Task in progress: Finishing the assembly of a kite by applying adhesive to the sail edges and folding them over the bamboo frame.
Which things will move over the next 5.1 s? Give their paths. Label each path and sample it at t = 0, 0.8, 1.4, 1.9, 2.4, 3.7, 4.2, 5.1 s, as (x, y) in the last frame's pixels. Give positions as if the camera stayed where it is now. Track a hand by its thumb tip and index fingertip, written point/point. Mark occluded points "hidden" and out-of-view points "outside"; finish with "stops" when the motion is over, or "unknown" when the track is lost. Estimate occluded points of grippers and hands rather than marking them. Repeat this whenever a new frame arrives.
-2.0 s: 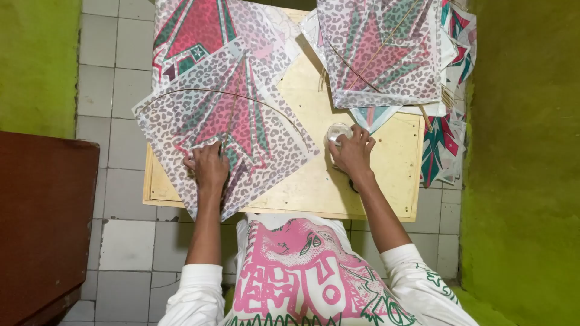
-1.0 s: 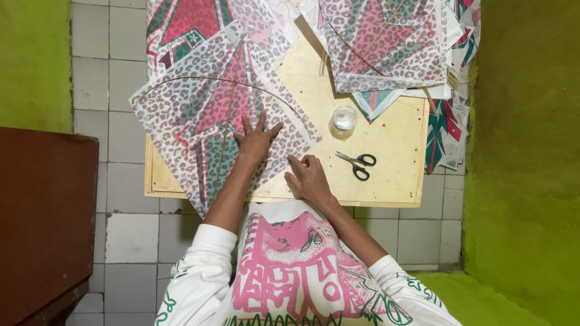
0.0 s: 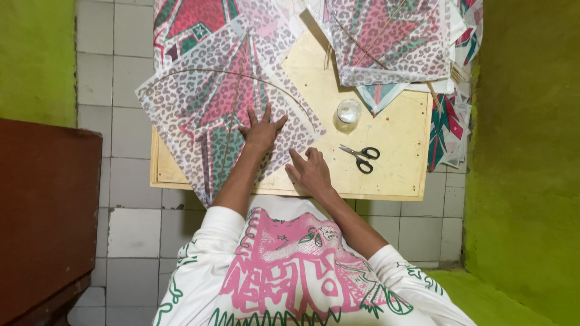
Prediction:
right hand: (288, 164)/(292, 150) (290, 162)/(295, 150) (291, 162)/(293, 149) (283, 166)/(287, 153) (297, 160)/(298, 148) (326, 140)/(329, 126) (341, 122)/(351, 117) (304, 157)/(306, 138)

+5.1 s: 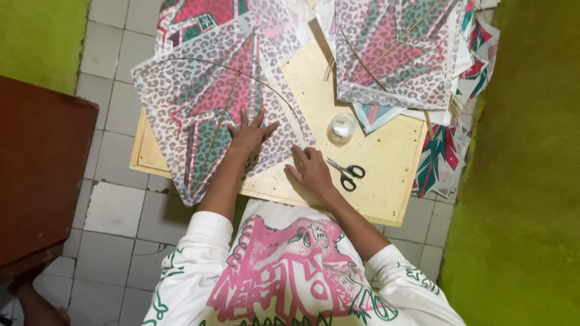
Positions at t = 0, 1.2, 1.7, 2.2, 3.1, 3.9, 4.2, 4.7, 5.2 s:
right hand: (288, 165)/(294, 146) (288, 165)/(294, 151) (282, 169)/(285, 155) (282, 170)/(283, 156) (300, 158)/(302, 147) (335, 139)/(344, 132) (335, 141)/(343, 135) (339, 140)/(346, 132) (310, 152)/(312, 136)

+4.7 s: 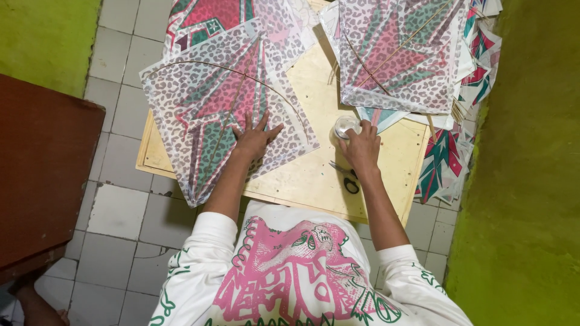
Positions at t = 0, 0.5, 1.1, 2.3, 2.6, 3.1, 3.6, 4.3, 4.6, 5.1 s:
right hand: (342, 142)/(348, 134) (313, 153)/(315, 137) (300, 162)/(304, 148) (292, 165)/(296, 152) (298, 161)/(303, 147) (300, 159)/(305, 146) (299, 162)/(306, 147) (279, 174)/(282, 160) (290, 164)/(296, 149) (263, 184)/(261, 166)

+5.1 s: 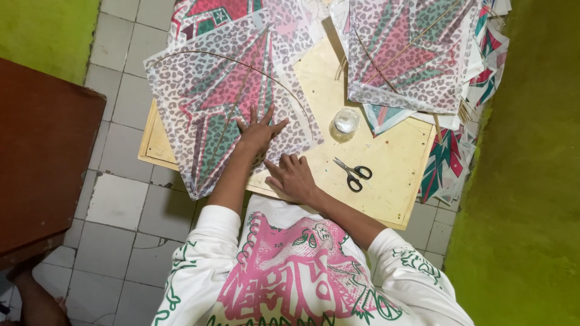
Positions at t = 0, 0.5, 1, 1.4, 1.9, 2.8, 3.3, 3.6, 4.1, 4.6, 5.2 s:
leopard-print kite with pink and green star: (236, 103) (236, 103) (233, 103) (235, 107) (238, 115) (221, 103) (218, 104) (218, 104) (216, 106) (217, 108) (221, 104)
small clear jar of white glue: (345, 122) (345, 122) (345, 122) (345, 122) (345, 122) (350, 121) (349, 122) (338, 127) (329, 126) (327, 132) (329, 133)
left hand: (269, 139)/(286, 123) (273, 139)/(285, 127) (225, 130)/(222, 118) (224, 136)/(223, 133) (224, 146)/(226, 140) (219, 121)/(220, 114) (261, 165)/(266, 135) (259, 167)/(268, 134) (244, 156)/(241, 133) (236, 181)/(230, 187) (249, 180)/(242, 180)
right hand: (266, 179)/(265, 161) (306, 151)/(314, 140) (327, 146)/(332, 135) (356, 143)/(359, 135) (361, 138)/(363, 132) (336, 134)/(346, 126) (336, 131)/(348, 129) (325, 135)/(337, 132) (318, 134)/(330, 126) (317, 140)/(330, 129) (323, 144)/(332, 137)

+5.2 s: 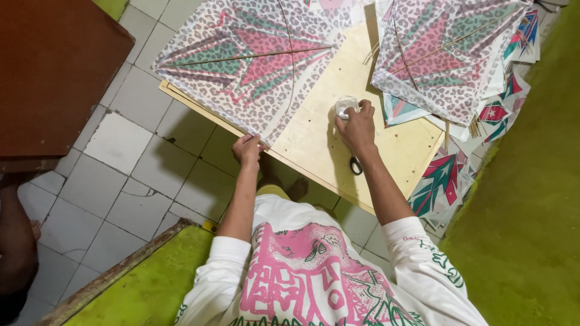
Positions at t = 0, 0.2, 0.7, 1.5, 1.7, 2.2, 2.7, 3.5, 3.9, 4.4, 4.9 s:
left hand: (258, 136)/(251, 137) (271, 132)/(267, 134) (276, 135)/(273, 132) (278, 153)/(280, 140) stops
right hand: (337, 118)/(347, 114) (336, 119)/(346, 116) (336, 115)/(347, 108) (280, 142)/(281, 132) (282, 140)/(283, 131) (282, 137)/(287, 125) (280, 139)/(282, 128) (332, 108)/(345, 115) (290, 131)/(299, 116) (281, 140)/(287, 128) (286, 133)/(295, 118)

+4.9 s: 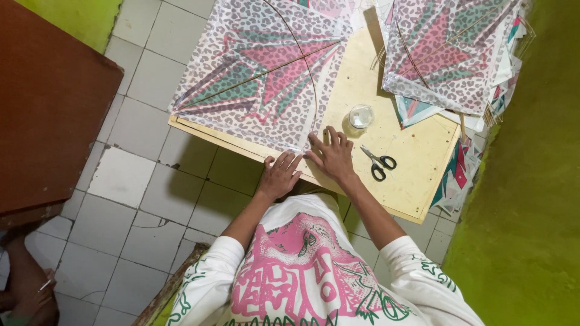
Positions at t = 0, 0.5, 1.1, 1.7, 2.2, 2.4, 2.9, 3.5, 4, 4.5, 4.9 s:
left hand: (301, 172)/(302, 156) (301, 172)/(302, 156) (301, 172)/(302, 156) (301, 172)/(302, 156) (301, 172)/(302, 156) (301, 172)/(302, 156) (301, 172)/(303, 156) (304, 169)/(300, 157) (315, 102)/(319, 89) (315, 107)/(326, 96) (316, 107)/(328, 97)
right hand: (306, 152)/(312, 136) (347, 128)/(358, 115) (350, 128)/(364, 118) (304, 151)/(309, 136) (305, 154)/(308, 141) (308, 148)/(312, 133) (310, 142)/(316, 126) (351, 130)/(359, 130) (353, 125)/(358, 120) (360, 121)/(368, 111) (324, 132)/(319, 113)

